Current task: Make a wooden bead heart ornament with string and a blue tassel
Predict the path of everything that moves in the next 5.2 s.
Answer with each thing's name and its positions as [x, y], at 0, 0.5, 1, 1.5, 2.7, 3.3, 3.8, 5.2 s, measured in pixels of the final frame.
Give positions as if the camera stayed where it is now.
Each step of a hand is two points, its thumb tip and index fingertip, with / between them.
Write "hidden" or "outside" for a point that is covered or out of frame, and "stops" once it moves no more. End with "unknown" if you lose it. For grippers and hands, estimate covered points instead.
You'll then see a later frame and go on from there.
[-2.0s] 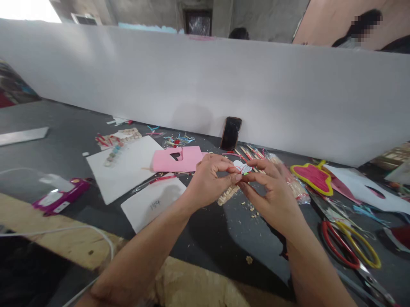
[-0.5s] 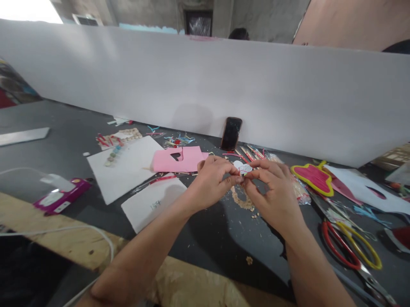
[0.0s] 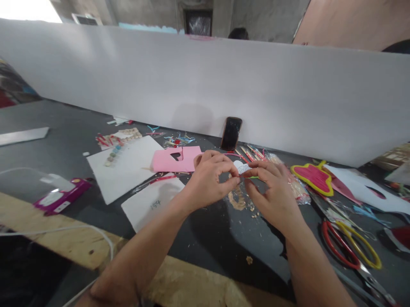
wooden bead heart: [238, 197] [244, 196] [241, 192] hidden [237, 199] [235, 199] [229, 199] [243, 203]
left hand: [238, 177]/[237, 180] [241, 178]/[240, 182] [241, 179]/[243, 182] [243, 179]/[243, 181] [244, 182]/[244, 184] [246, 183]/[245, 182] [247, 185]/[246, 187] [247, 186]/[247, 188]
right hand: [249, 180]/[245, 178] [246, 180]/[241, 178] [248, 181]/[241, 174] [247, 178]/[242, 180] [249, 179]/[246, 179] [249, 178]/[246, 182] [249, 178]/[245, 178] [252, 181]/[249, 185]

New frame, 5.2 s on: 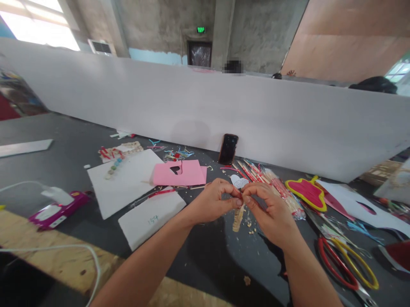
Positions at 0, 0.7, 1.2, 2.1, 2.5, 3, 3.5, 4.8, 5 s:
wooden bead heart: [238, 217] [229, 203] [235, 217] [240, 226] [230, 217] [228, 215] [240, 214] [234, 220] [237, 225]
left hand: [242, 201]/[242, 202] [234, 189]/[234, 193] [243, 195]/[240, 198] [248, 203]/[244, 205] [243, 200]/[243, 202] [244, 198]/[241, 200] [249, 209]/[244, 198] [243, 204]/[241, 206] [245, 207]/[242, 209]
right hand: [246, 196]/[244, 200] [251, 191]/[247, 185] [245, 200]/[238, 184] [248, 190]/[246, 196] [248, 189]/[244, 195] [244, 195]/[242, 199] [251, 190]/[251, 195] [250, 193]/[248, 191] [251, 191]/[250, 197]

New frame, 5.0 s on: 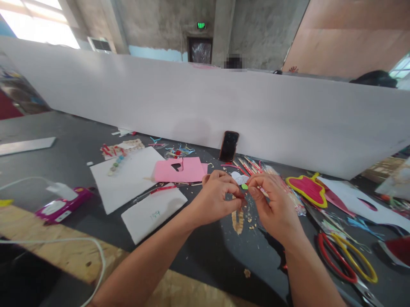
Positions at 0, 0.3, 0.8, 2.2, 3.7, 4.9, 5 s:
wooden bead heart: [238, 219] [239, 221] [236, 210] [221, 194] [237, 247] [225, 238] [225, 238]
left hand: [245, 202]/[242, 203] [242, 204]/[241, 208] [243, 193]/[242, 195] [226, 176]/[224, 182] [254, 211]/[250, 212] [231, 214]/[231, 217] [230, 213]/[230, 215]
right hand: [252, 186]/[250, 192] [251, 184]/[250, 192] [246, 187]/[244, 195] [254, 184]/[249, 181] [255, 236]/[248, 221] [249, 259]/[242, 242] [247, 268]/[238, 256]

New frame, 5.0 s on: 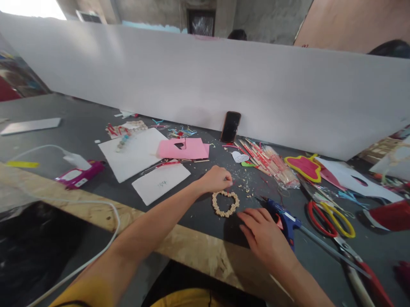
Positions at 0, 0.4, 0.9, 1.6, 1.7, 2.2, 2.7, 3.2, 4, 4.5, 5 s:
left hand: [230, 182]/[230, 185] [227, 180]/[227, 183] [226, 180]/[226, 183] [228, 180]/[227, 184] [229, 181]/[227, 184] [228, 181]/[228, 184] [229, 179]/[228, 184] [224, 179]/[223, 183] [222, 175]/[223, 176] [226, 197]/[232, 189] [198, 217]/[208, 213]
right hand: [243, 223]/[236, 215] [248, 213]/[241, 206] [237, 195]/[231, 192] [247, 221]/[233, 209] [239, 212]/[232, 202] [235, 210]/[230, 203] [270, 227]/[265, 220] [246, 229]/[241, 228] [237, 238]/[230, 226] [302, 211]/[297, 214] [271, 187]/[273, 188]

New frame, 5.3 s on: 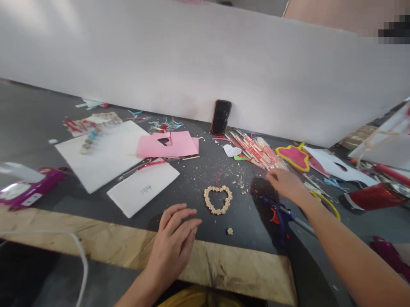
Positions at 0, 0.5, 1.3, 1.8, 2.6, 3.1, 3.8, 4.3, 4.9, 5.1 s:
thin red string: [264, 177] [262, 194] [256, 258] [250, 249] [244, 242] [236, 242] [252, 230] [243, 237] hidden hidden
left hand: [191, 225]/[201, 223] [204, 227]/[212, 219] [230, 242]/[235, 248] [212, 238]/[211, 232] [211, 235]/[214, 242] [223, 238]/[226, 245] [235, 231]/[238, 230] [238, 237]/[237, 235] [232, 235]/[234, 236] [232, 233]/[232, 235]
right hand: [268, 175]/[270, 180] [290, 172]/[290, 177] [253, 256]/[248, 258] [280, 256]/[276, 264] [273, 244]/[267, 240] [242, 248]/[236, 253] [259, 240]/[253, 242] [243, 242]/[236, 244] [240, 242]/[234, 247] [241, 241]/[236, 244]

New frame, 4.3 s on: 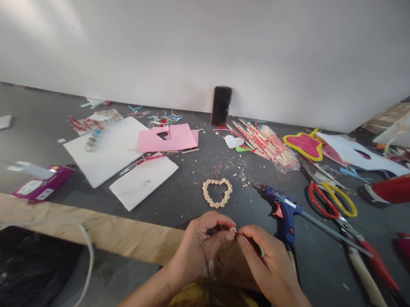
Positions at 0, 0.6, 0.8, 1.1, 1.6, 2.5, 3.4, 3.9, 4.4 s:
small wooden bead cluster: [233, 231] [231, 230] [231, 230] [230, 230] [232, 235] [222, 211] [210, 191] [198, 200] [201, 205]
thin red string: [236, 234] hidden hidden hidden hidden [248, 183] [256, 176] stops
left hand: [234, 232]/[234, 230] [229, 230]/[232, 230] [229, 228]/[230, 230] [228, 228]/[226, 231] [229, 228]/[227, 234] [219, 208]/[224, 208] [208, 192]/[211, 188] [195, 202]/[201, 198] [198, 208]/[205, 205]
right hand: [240, 237]/[233, 239] [237, 237]/[231, 242] [238, 237]/[232, 239] [238, 234]/[231, 233] [239, 238]/[230, 234] [261, 184]/[253, 180] [363, 185]/[357, 182] [346, 187]/[346, 183] [353, 177]/[352, 171]

